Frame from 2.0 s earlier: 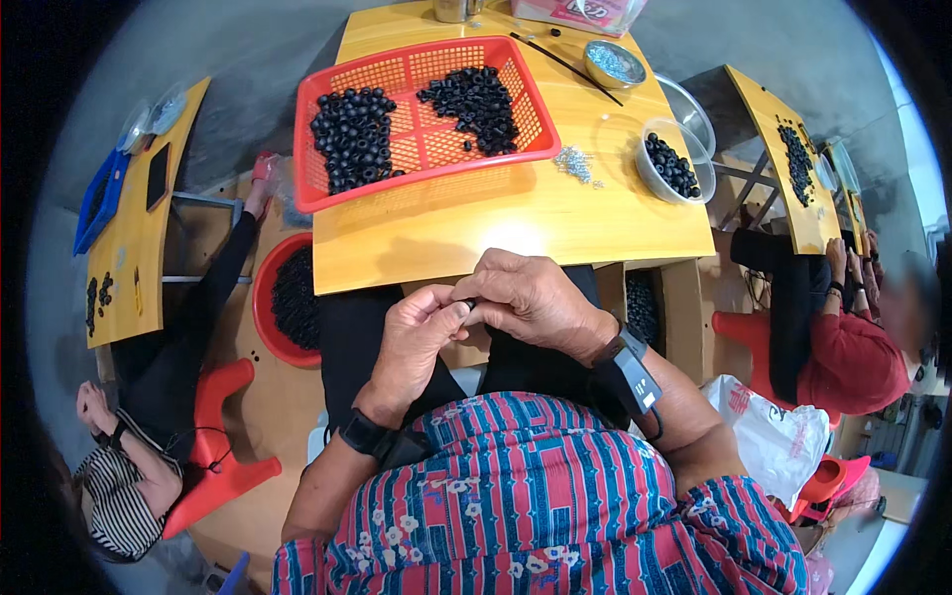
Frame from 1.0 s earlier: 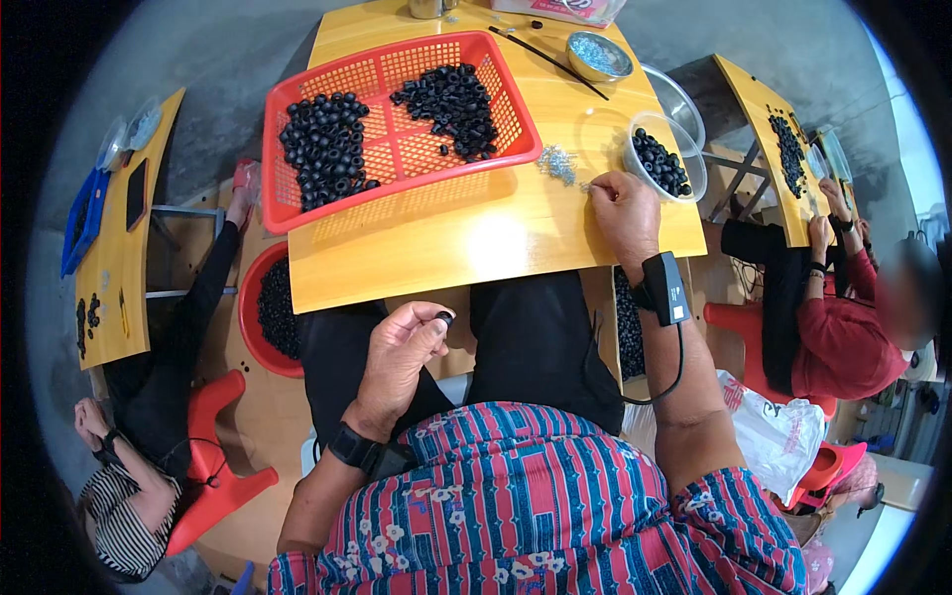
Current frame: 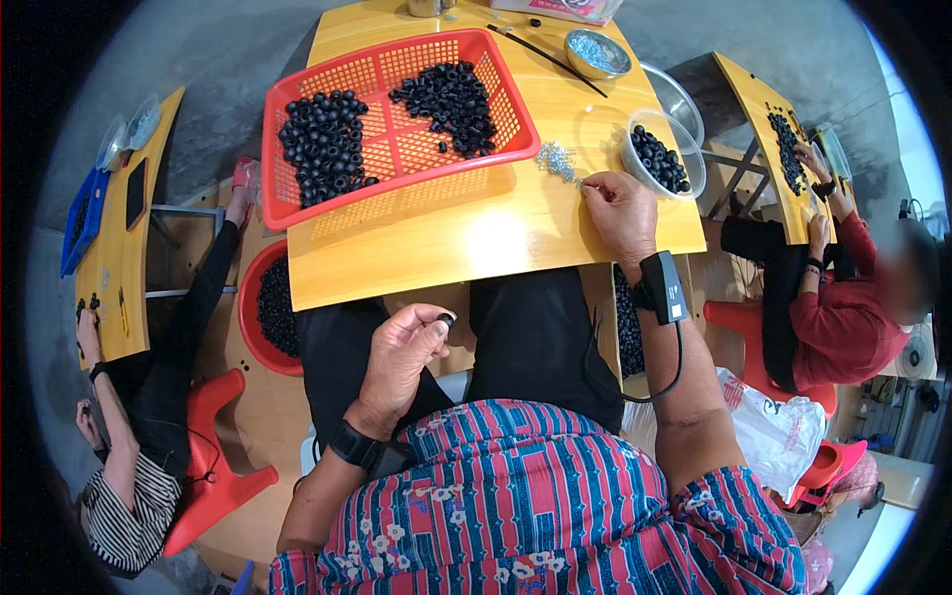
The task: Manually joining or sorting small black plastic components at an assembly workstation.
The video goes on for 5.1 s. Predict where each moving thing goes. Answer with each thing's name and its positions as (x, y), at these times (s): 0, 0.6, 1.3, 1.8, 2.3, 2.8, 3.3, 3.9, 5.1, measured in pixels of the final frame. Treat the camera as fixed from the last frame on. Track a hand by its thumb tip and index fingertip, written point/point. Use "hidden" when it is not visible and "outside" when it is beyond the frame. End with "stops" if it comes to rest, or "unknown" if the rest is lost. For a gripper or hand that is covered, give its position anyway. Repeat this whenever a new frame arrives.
right hand: (590, 188)/(591, 186) (591, 191)/(591, 187) (596, 187)/(597, 186) (598, 181)/(597, 178) (595, 175)/(594, 173) (615, 177)/(613, 164) (646, 102)/(634, 102) (624, 133)/(631, 129) (619, 138)/(621, 130)

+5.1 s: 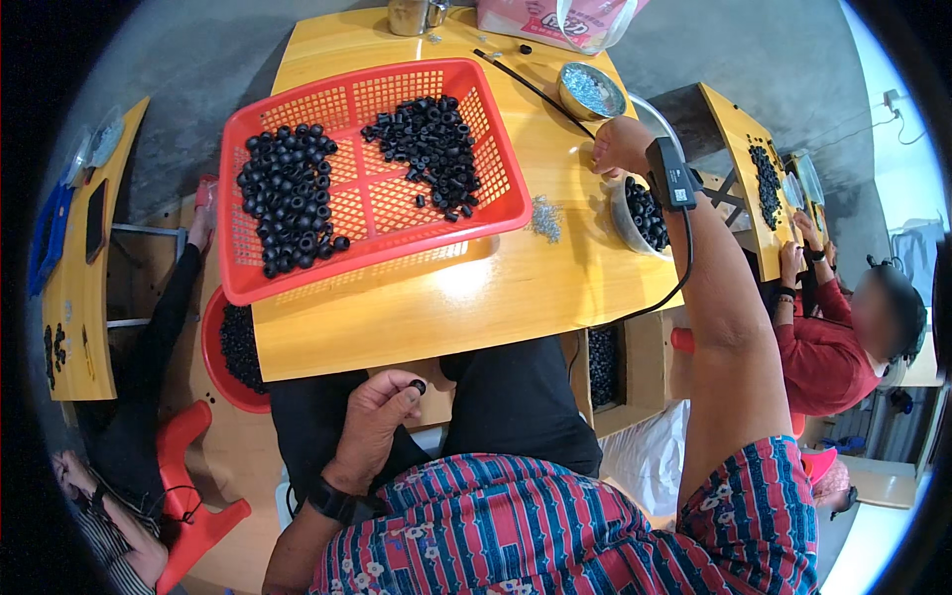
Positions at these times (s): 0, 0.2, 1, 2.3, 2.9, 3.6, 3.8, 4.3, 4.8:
black plastic rounded cap: (416, 387) (417, 384) (432, 378) (431, 390) (436, 386) (432, 388) (432, 384) (424, 397) (437, 426)
small black plastic insert: hidden hidden hidden hidden (417, 194) (438, 255) (445, 278) (469, 343) (454, 413)
left hand: (413, 392)/(419, 386) (411, 390)/(418, 384) (425, 385)/(432, 375) (429, 400)/(430, 385) (428, 398)/(431, 383) (430, 398)/(432, 386) (429, 394)/(434, 382) (422, 406)/(425, 395) (433, 437)/(436, 419)
right hand: (600, 170)/(603, 162) (596, 165)/(595, 161) (521, 292)/(509, 287) (441, 396)/(432, 391) (450, 198)/(442, 190) (437, 192)/(430, 182) (435, 186)/(425, 175) (475, 357)/(459, 332) (467, 419)/(451, 409)

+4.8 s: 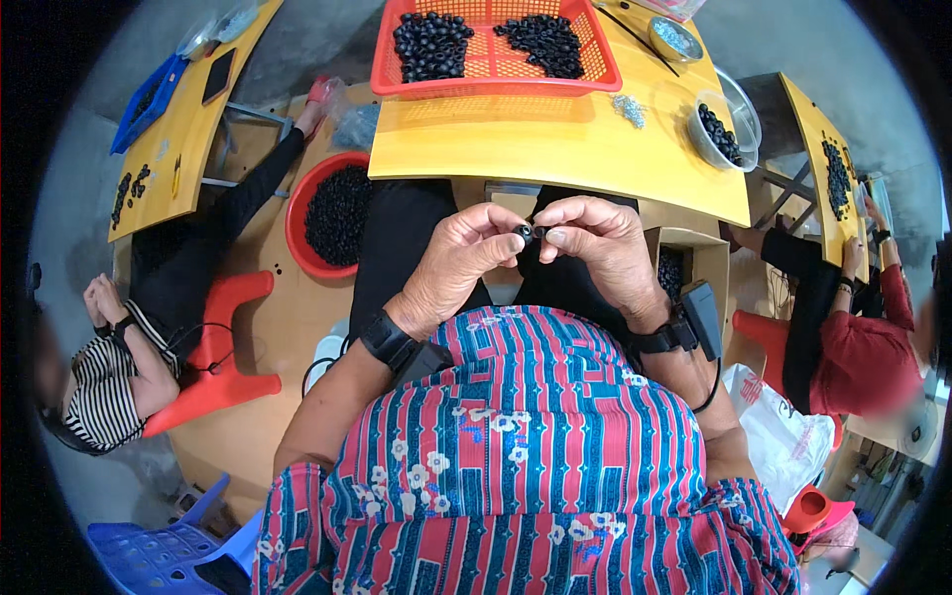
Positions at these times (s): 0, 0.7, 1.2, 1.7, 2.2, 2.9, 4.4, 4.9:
small black plastic insert: (540, 232) (537, 230) (553, 222) (544, 223) (541, 233) (536, 238) (531, 245) (529, 249)
right hand: (553, 234)/(541, 219) (537, 242)/(528, 216) (563, 227)/(549, 206) (550, 229)/(537, 209) (547, 235)/(533, 219) (540, 241)/(524, 226) (539, 234)/(522, 232) (538, 242)/(518, 253)

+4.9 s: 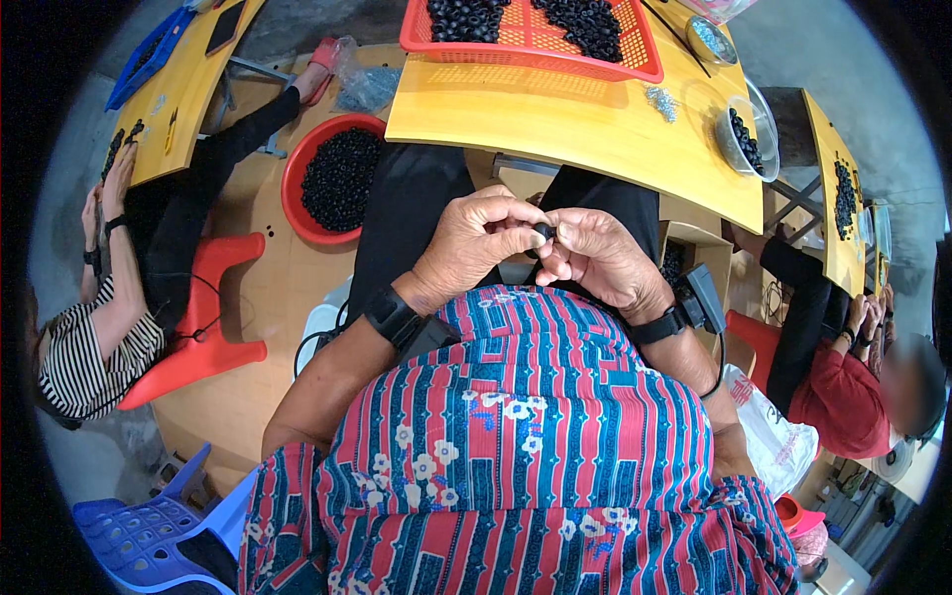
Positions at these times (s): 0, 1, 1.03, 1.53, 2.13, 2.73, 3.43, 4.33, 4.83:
left hand: (535, 238)/(543, 225) (555, 239)/(558, 207) (554, 238)/(558, 207) (546, 231)/(555, 200) (541, 228)/(550, 211) (533, 221)/(539, 214) (530, 220)/(536, 219) (528, 219)/(536, 213) (536, 226)/(543, 218)
right hand: (565, 226)/(541, 235) (541, 232)/(526, 230) (541, 232)/(526, 231) (564, 211)/(536, 221) (565, 211)/(537, 219) (554, 211)/(542, 201) (554, 215)/(542, 201) (553, 214)/(539, 201) (560, 219)/(538, 212)

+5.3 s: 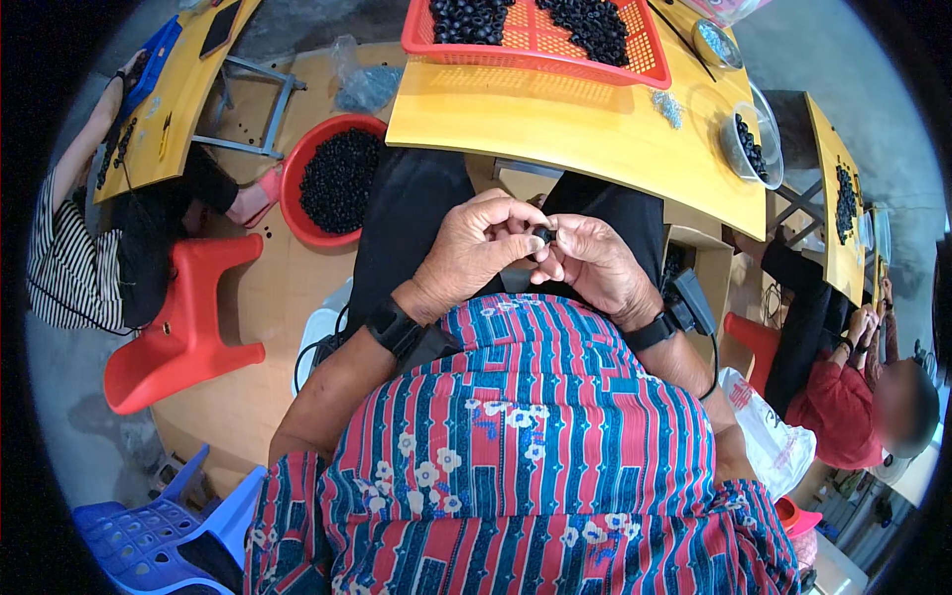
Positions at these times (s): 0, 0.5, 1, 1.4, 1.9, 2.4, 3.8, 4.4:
black plastic rounded cap: (541, 235) (540, 241) (534, 235) (533, 232) (527, 228) (521, 230) (541, 225) (536, 229)
left hand: (537, 244)/(543, 227) (531, 246)/(539, 231) (550, 250)/(556, 214) (550, 245)/(552, 209) (541, 236)/(549, 210) (536, 234)/(546, 215) (534, 231)/(541, 217) (549, 236)/(554, 208)
right hand: (564, 228)/(536, 237) (559, 231)/(534, 238) (542, 240)/(527, 239) (539, 240)/(527, 236) (535, 233)/(520, 235) (532, 231)/(516, 231) (564, 217)/(542, 234) (542, 233)/(527, 234)

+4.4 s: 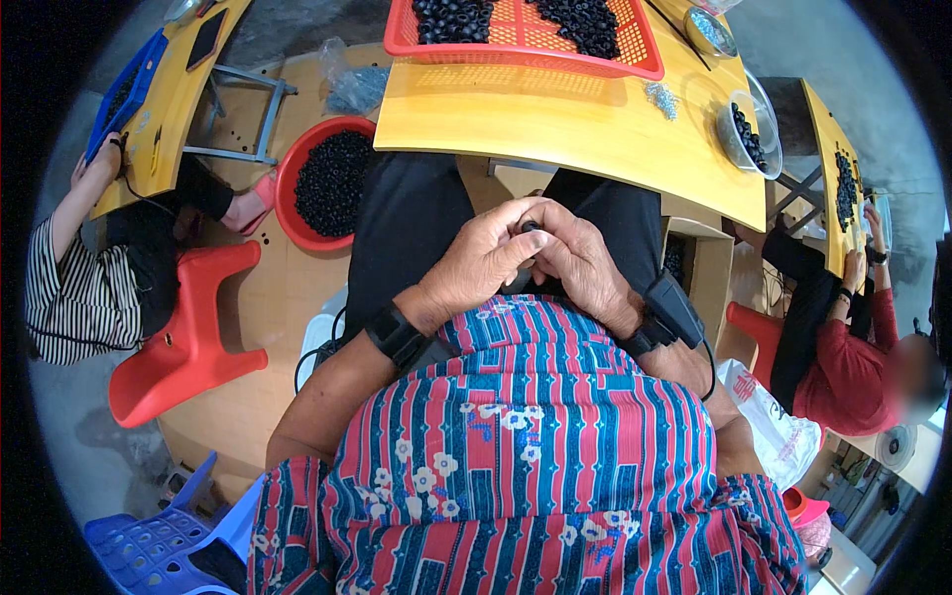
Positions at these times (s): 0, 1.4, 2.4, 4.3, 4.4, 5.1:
left hand: (542, 234)/(547, 205) (532, 234)/(536, 220) (531, 245)/(538, 225) (520, 235)/(535, 220) stops
right hand: (534, 232)/(521, 233) (560, 215)/(538, 234) (556, 224)/(532, 238) (738, 118)/(734, 107) (726, 110)/(720, 98) (516, 70)/(504, 58)

